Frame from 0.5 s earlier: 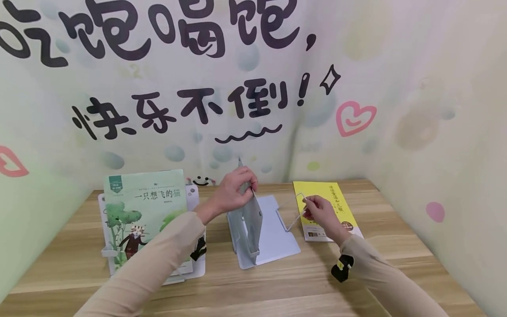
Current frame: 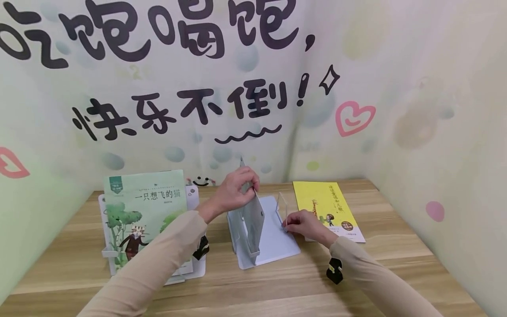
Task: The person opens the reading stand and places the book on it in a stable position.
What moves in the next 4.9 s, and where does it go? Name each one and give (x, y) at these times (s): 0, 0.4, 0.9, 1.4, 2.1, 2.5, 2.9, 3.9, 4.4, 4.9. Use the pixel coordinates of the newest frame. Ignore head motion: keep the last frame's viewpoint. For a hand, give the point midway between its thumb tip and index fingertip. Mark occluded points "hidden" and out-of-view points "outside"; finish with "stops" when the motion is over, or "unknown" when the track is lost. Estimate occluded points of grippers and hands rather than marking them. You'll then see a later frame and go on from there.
pale blue reading stand: (250, 222) (254, 220) (259, 221) (261, 220) (263, 220) (262, 220) (263, 221) (262, 217) (259, 211) (256, 203)
left hand: (254, 190) (263, 190) (271, 191) (276, 192) (280, 194) (281, 195) (282, 196) (255, 179) (236, 182) (221, 191)
right hand: (284, 228) (280, 231) (282, 233) (282, 233) (279, 232) (278, 232) (278, 232) (268, 246) (291, 225) (289, 197)

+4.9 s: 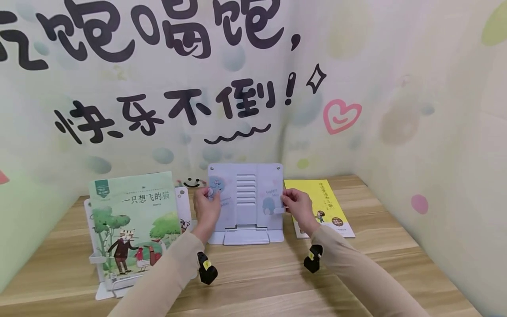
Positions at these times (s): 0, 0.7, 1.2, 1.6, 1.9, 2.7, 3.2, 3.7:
yellow book with giraffe cover: (318, 207) (318, 207) (318, 207) (318, 207) (318, 208) (323, 207) (312, 189) hidden
left hand: (212, 191) (208, 191) (273, 204) (296, 217) (295, 218) (303, 223) (284, 212) unknown
right hand: (280, 196) (278, 193) (333, 204) (346, 218) (344, 221) (344, 221) (335, 199) unknown

